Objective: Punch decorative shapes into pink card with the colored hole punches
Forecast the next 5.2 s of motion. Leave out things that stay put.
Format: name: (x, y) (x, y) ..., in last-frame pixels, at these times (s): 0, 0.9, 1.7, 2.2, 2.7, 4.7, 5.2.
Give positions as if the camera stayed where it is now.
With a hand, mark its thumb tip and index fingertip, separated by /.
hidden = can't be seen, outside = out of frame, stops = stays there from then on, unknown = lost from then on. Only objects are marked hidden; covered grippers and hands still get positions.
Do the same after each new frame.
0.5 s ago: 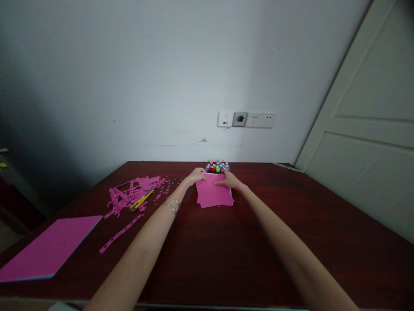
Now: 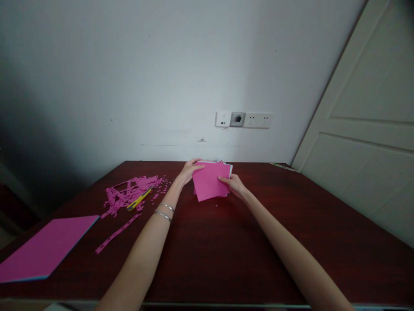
stack of square pink cards: (212, 181) (212, 176) (237, 166) (239, 170) (232, 187) (219, 199) (219, 199)
left hand: (204, 167)/(203, 160) (202, 171)/(202, 176) (224, 191)/(231, 184) (231, 212)/(232, 201) (185, 186)/(186, 181) (216, 169)/(215, 176) (210, 166)/(210, 174)
right hand: (218, 178)/(218, 178) (221, 174)/(221, 179) (232, 166)/(233, 168) (244, 172)/(246, 172) (237, 187)/(239, 185) unknown

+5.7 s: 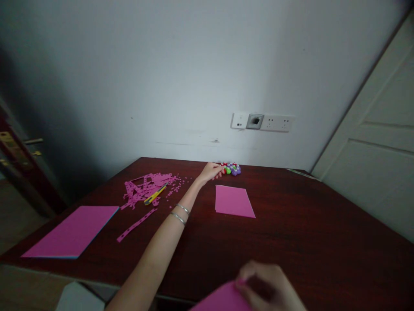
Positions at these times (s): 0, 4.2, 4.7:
left hand: (224, 167)/(224, 174) (223, 181)/(227, 182) (223, 181)/(227, 182)

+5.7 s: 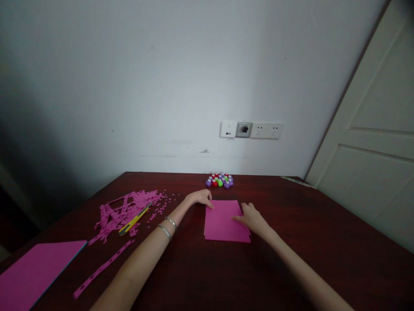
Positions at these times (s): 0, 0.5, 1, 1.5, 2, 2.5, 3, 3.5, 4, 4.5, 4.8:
stack of square pink cards: (225, 221) (225, 220) (227, 216) (225, 190) (226, 194) (226, 194) (226, 195) (234, 187) (256, 185) (255, 186) (252, 188)
left hand: (212, 209)/(210, 204) (215, 211)/(209, 207) (214, 200)/(216, 195) (215, 186)/(216, 179) (219, 185)/(218, 183) (217, 191)/(217, 187) (214, 191)/(214, 186) (215, 190)/(215, 180) (249, 241)/(250, 222) (201, 199)/(191, 190) (238, 240)/(239, 219)
right hand: (234, 217)/(241, 209) (233, 219)/(240, 214) (235, 212)/(238, 201) (234, 193)/(233, 192) (233, 192)/(233, 191) (233, 198)/(234, 191) (236, 198)/(234, 191) (241, 191)/(241, 188) (261, 191)/(264, 190) (262, 192)/(265, 191) (259, 194)/(262, 192)

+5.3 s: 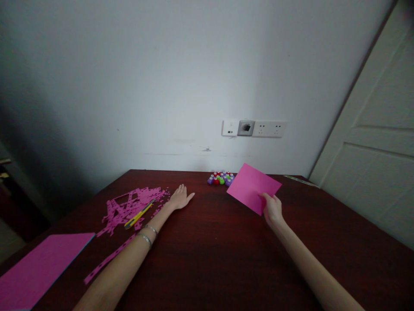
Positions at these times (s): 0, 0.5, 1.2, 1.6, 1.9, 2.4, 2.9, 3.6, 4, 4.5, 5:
stack of square pink cards: (253, 187) (230, 210) (227, 217) stops
purple hole punch: (210, 181) (210, 181) (210, 181) (210, 181) (210, 181) (210, 181) (210, 181) (210, 181) (211, 180) (211, 179) (221, 174)
left hand: (194, 194)/(186, 188) (206, 190)/(206, 192) (211, 206)/(210, 190) (210, 206)/(209, 189) (210, 207)/(209, 190) (211, 201)/(212, 195) (202, 182)/(204, 179) (211, 184)/(208, 182) (210, 183)/(208, 183) (210, 183)/(207, 183) (220, 179)/(217, 178)
right hand: (259, 193)/(262, 192) (239, 211)/(238, 210) (239, 215)/(242, 196) (240, 217)/(239, 199) (240, 217)/(239, 205) (245, 201)/(246, 201) (244, 199)/(245, 200) (245, 199)/(245, 200) (245, 199)/(245, 201) (245, 199)/(245, 201) (231, 188)/(227, 183)

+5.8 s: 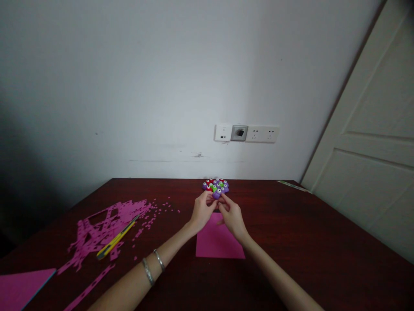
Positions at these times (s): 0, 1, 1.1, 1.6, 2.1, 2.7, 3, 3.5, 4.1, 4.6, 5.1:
purple hole punch: (217, 194) (235, 190) (237, 195) (241, 208) (241, 209) (239, 209) (238, 210) (237, 210) (234, 213) stops
left hand: (216, 201)/(217, 197) (209, 225)/(208, 213) (208, 228)/(206, 215) (209, 229)/(205, 215) (208, 227)/(206, 212) (205, 212)/(205, 211) (204, 210)/(205, 210) (205, 210)/(205, 210) (204, 211)/(204, 211) (224, 236)/(219, 209) (226, 246)/(222, 217)
right hand: (218, 204)/(219, 192) (234, 194)/(236, 189) (236, 198)/(238, 194) (240, 212)/(242, 208) (241, 213)/(242, 209) (240, 213)/(240, 208) (239, 213)/(239, 208) (239, 214)/(238, 209) (236, 217)/(233, 211) stops

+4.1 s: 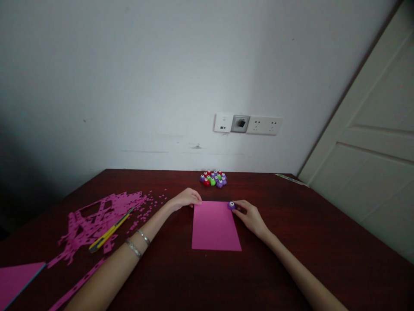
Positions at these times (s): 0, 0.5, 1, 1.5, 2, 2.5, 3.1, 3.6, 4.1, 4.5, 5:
left hand: (201, 204)/(201, 204) (221, 229)/(216, 202) (223, 239)/(220, 210) (223, 240)/(220, 210) (224, 219)/(222, 203) (229, 197)/(221, 206) (236, 206)/(224, 210) stops
right hand: (234, 210)/(231, 204) (233, 211)/(231, 205) (234, 211)/(231, 206) (234, 211)/(232, 206) (235, 207)/(236, 203) (226, 202)/(238, 214) (227, 207)/(236, 214) (228, 208)/(237, 213) (229, 208)/(238, 212) stops

